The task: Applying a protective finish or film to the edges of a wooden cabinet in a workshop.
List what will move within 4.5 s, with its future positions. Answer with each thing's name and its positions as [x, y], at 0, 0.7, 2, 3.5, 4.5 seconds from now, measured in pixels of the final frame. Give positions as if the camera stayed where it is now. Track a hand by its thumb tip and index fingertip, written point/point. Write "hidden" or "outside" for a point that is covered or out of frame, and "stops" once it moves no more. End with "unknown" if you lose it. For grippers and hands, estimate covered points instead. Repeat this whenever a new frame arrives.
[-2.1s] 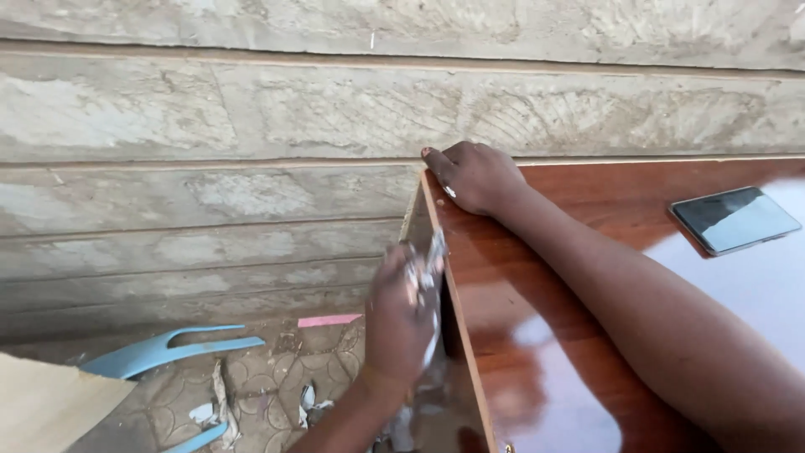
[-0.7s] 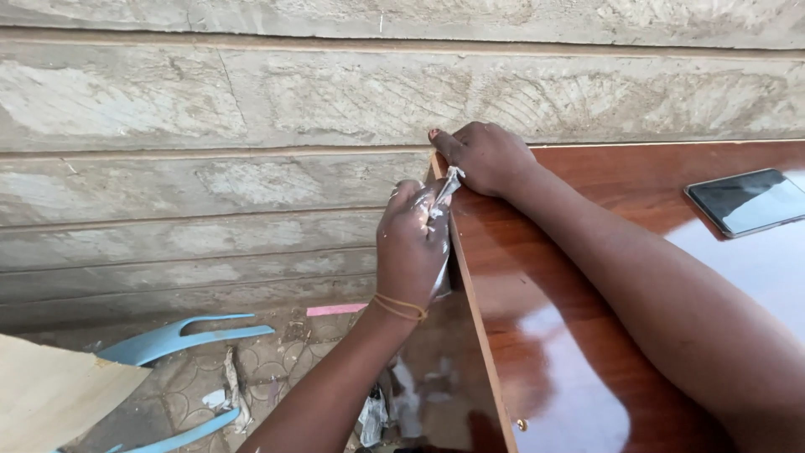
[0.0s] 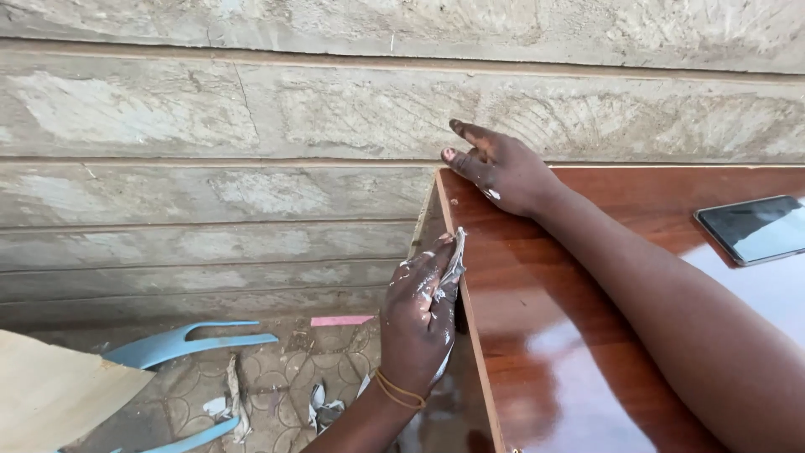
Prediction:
right hand: [448, 149]/[454, 115] [436, 161]/[443, 163] [439, 155]/[474, 177] [441, 152]/[452, 179] [441, 152]/[445, 135]

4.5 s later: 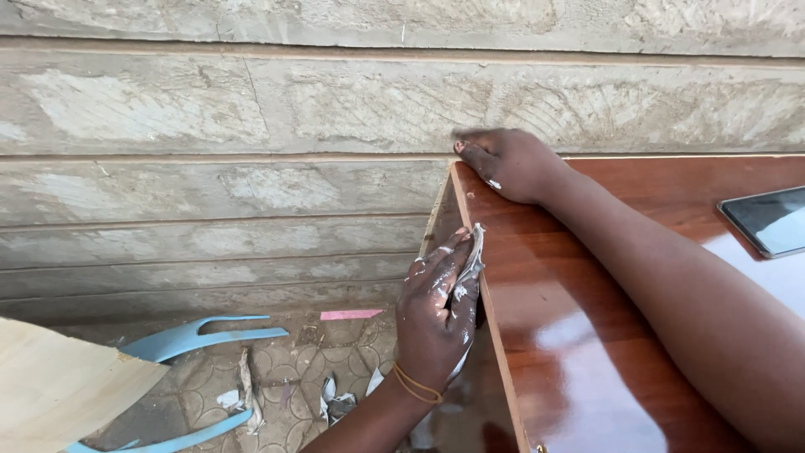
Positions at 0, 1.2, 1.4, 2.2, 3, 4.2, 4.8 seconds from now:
folded grey sandpaper: [473, 254] [456, 253] [434, 253] [449, 250] [472, 267] [464, 157] [466, 227]
glossy red-brown wooden cabinet: [644, 321] [644, 321] [644, 321] [644, 321] [627, 314] [616, 239] [615, 249]
left hand: [464, 276]/[473, 236] [452, 268]/[460, 240] [423, 255]/[432, 246] [449, 257]/[455, 247] [479, 324]/[465, 256] [464, 181]/[463, 146] [479, 247]/[467, 226]
right hand: [456, 147]/[458, 130] [455, 144]/[478, 172] [458, 144]/[473, 173] [451, 140]/[477, 177] [440, 165]/[493, 183] [463, 89]/[486, 110] [461, 88]/[502, 110]

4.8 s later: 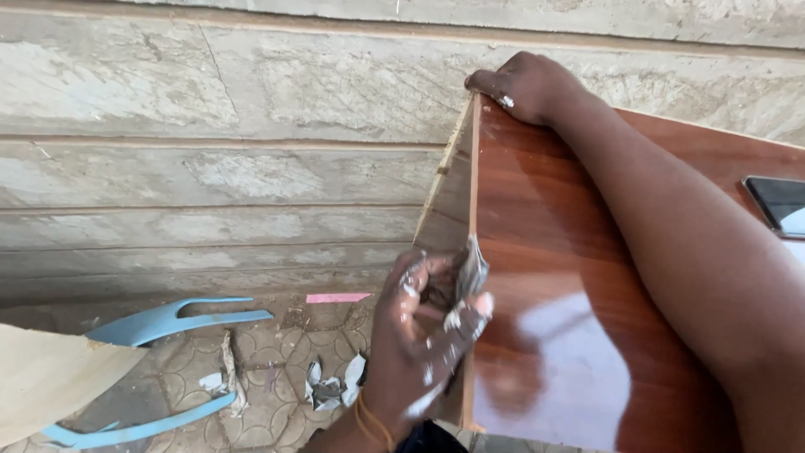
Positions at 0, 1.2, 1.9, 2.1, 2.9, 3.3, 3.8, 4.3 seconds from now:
folded grey sandpaper: [469, 271] [462, 382] [460, 331] [459, 341] [460, 354] [492, 243] [486, 205] [512, 412]
glossy red-brown wooden cabinet: [635, 283] [619, 279] [611, 281] [615, 277] [611, 282] [615, 284] [614, 279] [613, 286]
left hand: [485, 300]/[470, 267] [459, 408]/[460, 390] [463, 363]/[463, 350] [462, 374]/[464, 348] [452, 393]/[452, 363] [497, 265]/[501, 242] [473, 234]/[482, 195] [441, 328]/[476, 292]
right hand: [467, 76]/[513, 105] [473, 79]/[495, 90] [467, 75]/[510, 98] stops

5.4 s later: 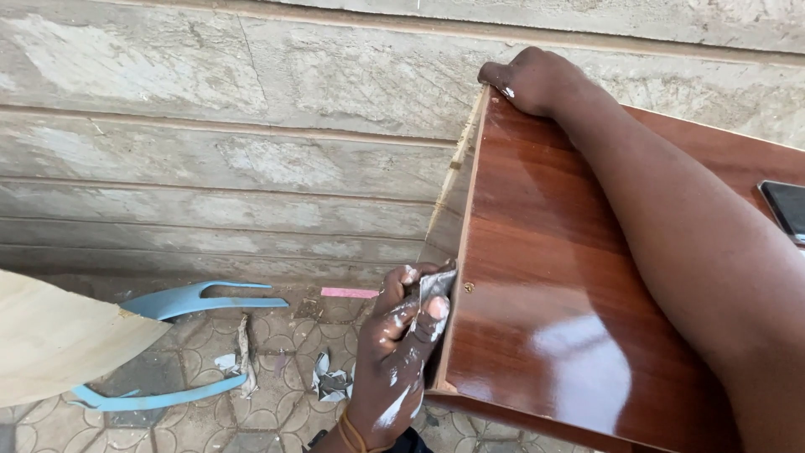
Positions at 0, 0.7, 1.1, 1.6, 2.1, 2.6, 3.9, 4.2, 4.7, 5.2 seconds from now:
folded grey sandpaper: [435, 287] [417, 302] [405, 274] [420, 252] [435, 229] [446, 226] [472, 93] [462, 140] [475, 104] [478, 89]
glossy red-brown wooden cabinet: [614, 279] [613, 275] [614, 278] [612, 278] [616, 278] [595, 262] [624, 271] stops
left hand: [439, 302]/[455, 279] [428, 318]/[417, 290] [413, 283]/[418, 262] [424, 273]/[427, 247] [446, 248]/[431, 236] [445, 246]/[451, 222] [476, 107]/[469, 113] [473, 145]/[462, 145] [489, 110]/[479, 119] [482, 96]/[468, 109]
right hand: [480, 69]/[520, 95] [481, 70]/[526, 91] [486, 73]/[516, 92] [483, 73]/[511, 91] [496, 83]/[492, 89] [510, 83]/[491, 83] [511, 74]/[514, 78] [501, 57]/[516, 78] [498, 58]/[517, 78] [505, 56]/[516, 91]

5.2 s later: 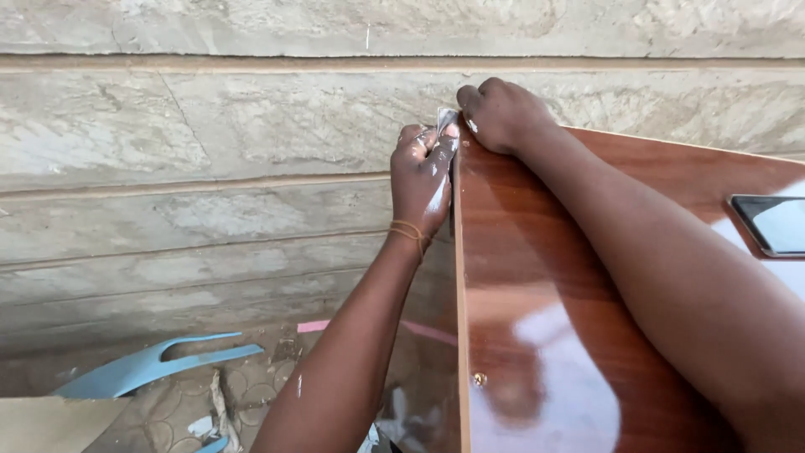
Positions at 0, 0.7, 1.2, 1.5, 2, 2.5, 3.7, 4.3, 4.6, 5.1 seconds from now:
folded grey sandpaper: [447, 123] [436, 207] [441, 140] [442, 150] [439, 134] [446, 215] [466, 375] [439, 150] [444, 178] [437, 236]
glossy red-brown wooden cabinet: [623, 302] [619, 297] [619, 303] [617, 301] [591, 304] stops
left hand: [452, 131]/[438, 145] [448, 216]/[440, 212] [447, 149]/[446, 164] [446, 158]/[445, 169] [443, 150]/[449, 155] [443, 236]/[443, 226] [417, 318]/[442, 336] [443, 170]/[427, 157] [443, 195]/[449, 190] [420, 249]/[439, 214]
right hand: [469, 86]/[484, 118] [463, 86]/[480, 113] [463, 86]/[480, 105] [462, 85]/[479, 116] [489, 102]/[502, 103] [497, 111]/[517, 102] [510, 120]/[517, 143] [506, 128]/[514, 134] [508, 130]/[516, 140] [500, 123]/[514, 120]

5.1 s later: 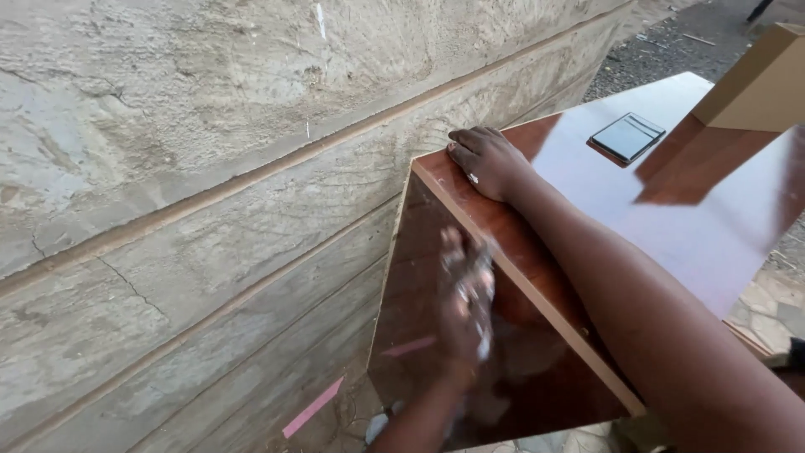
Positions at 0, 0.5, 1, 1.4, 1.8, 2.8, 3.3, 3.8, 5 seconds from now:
folded grey sandpaper: [482, 254] [467, 240] [426, 179] [425, 180] [433, 197] [443, 233] [496, 271] [502, 293] [453, 235]
left hand: [477, 271]/[470, 238] [470, 256]/[463, 227] [435, 195]/[432, 183] [436, 194]/[430, 185] [435, 202]/[432, 205] [460, 242]/[449, 240] [504, 271]/[501, 270] [506, 289]/[501, 295] [465, 226]/[461, 236]
right hand: [452, 152]/[453, 145] [455, 147]/[463, 132] [452, 147]/[460, 130] [449, 144]/[456, 129] [448, 144]/[457, 130] [445, 144]/[457, 131] [444, 146]/[457, 130] [443, 145]/[459, 127] [439, 146]/[451, 129]

